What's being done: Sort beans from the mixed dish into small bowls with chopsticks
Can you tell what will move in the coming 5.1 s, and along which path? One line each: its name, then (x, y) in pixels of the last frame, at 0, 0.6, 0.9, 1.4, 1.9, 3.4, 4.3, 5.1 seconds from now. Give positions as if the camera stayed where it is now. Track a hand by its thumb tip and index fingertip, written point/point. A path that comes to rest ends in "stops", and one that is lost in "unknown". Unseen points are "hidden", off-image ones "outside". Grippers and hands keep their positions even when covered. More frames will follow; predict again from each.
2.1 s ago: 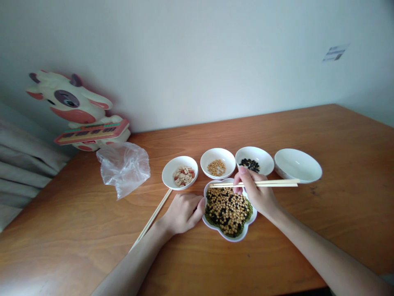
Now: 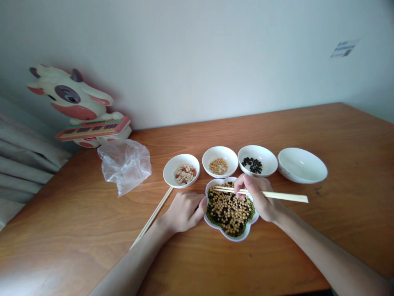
pair of wooden chopsticks: (257, 193) (257, 198) (258, 201) (258, 203) (258, 205) (272, 170) (274, 167) (264, 199)
right hand: (245, 178)/(238, 196) (243, 184)/(237, 199) (242, 187)/(237, 201) (243, 191)/(237, 202) (241, 196)/(238, 204) (265, 160)/(258, 176) (273, 153)/(267, 170) (252, 188)/(249, 210)

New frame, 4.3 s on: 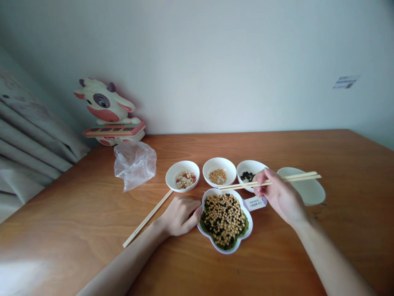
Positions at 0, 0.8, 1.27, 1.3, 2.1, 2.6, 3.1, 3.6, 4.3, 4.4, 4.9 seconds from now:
pair of wooden chopsticks: (267, 182) (255, 212) (265, 197) (265, 197) (244, 177) (238, 191) (236, 182) (239, 178) (238, 180) stops
right hand: (266, 169)/(261, 184) (244, 199)/(241, 222) (263, 182)/(251, 201) (263, 183)/(250, 201) (222, 173)/(234, 188) (216, 187)/(229, 200) (215, 178)/(225, 195) (219, 171)/(226, 192) (217, 174)/(226, 194) stops

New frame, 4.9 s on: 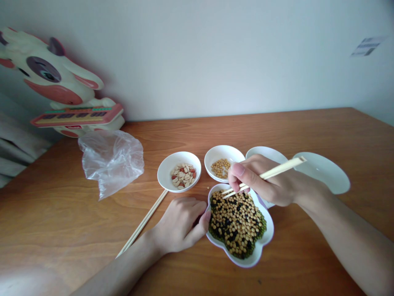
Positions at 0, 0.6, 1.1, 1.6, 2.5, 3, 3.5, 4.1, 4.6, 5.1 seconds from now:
pair of wooden chopsticks: (260, 178) (261, 177) (277, 168) (288, 173) (263, 178) (264, 179) (265, 182) (268, 181) (266, 181) (264, 181)
right hand: (232, 172)/(241, 194) (233, 169)/(242, 195) (249, 152)/(249, 188) (255, 162)/(252, 193) (238, 170)/(244, 197) (238, 170)/(243, 200) (239, 174)/(243, 201) (240, 173)/(248, 199) (239, 173)/(247, 201) (238, 172)/(244, 200)

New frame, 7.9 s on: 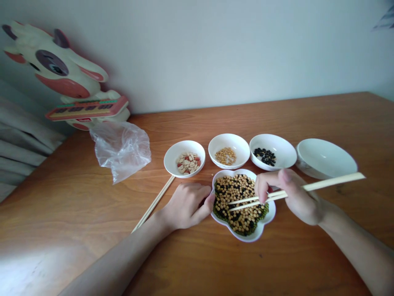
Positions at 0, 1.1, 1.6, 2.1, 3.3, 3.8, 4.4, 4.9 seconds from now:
pair of wooden chopsticks: (288, 192) (300, 186) (296, 188) (295, 185) (316, 168) (304, 185) (294, 189) (291, 188)
right hand: (281, 174)/(267, 206) (306, 166)/(273, 198) (297, 166)/(271, 199) (294, 162)/(272, 198) (348, 139)/(287, 162) (314, 161)/(276, 197) (294, 168)/(270, 201) (286, 168)/(268, 202)

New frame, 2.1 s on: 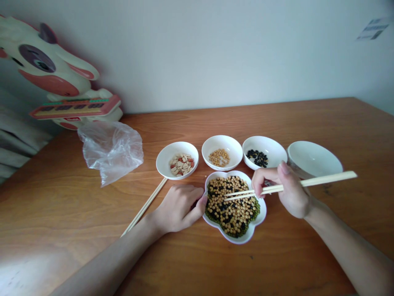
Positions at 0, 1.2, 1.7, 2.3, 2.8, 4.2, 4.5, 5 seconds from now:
pair of wooden chopsticks: (283, 187) (302, 170) (291, 187) (282, 191) (280, 190) (280, 186) (278, 188) (283, 191)
right hand: (282, 164)/(262, 200) (331, 143)/(276, 165) (300, 164)/(266, 199) (282, 170)/(260, 203) (275, 171)/(258, 204) (280, 165)/(257, 197) (279, 169)/(255, 199) (282, 171)/(257, 202)

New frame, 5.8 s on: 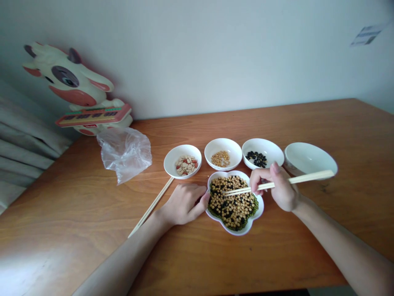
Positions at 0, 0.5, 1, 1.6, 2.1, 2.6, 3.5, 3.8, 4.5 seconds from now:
pair of wooden chopsticks: (275, 184) (274, 184) (272, 186) (277, 186) (297, 179) (275, 191) (279, 213) (275, 208) (274, 212)
right hand: (275, 164)/(256, 195) (276, 163)/(254, 194) (273, 166)/(253, 195) (280, 166)/(257, 197) (320, 159)/(270, 174) (276, 179)/(251, 194) (271, 208)/(253, 208) (266, 207)/(250, 203) (270, 216)/(252, 209)

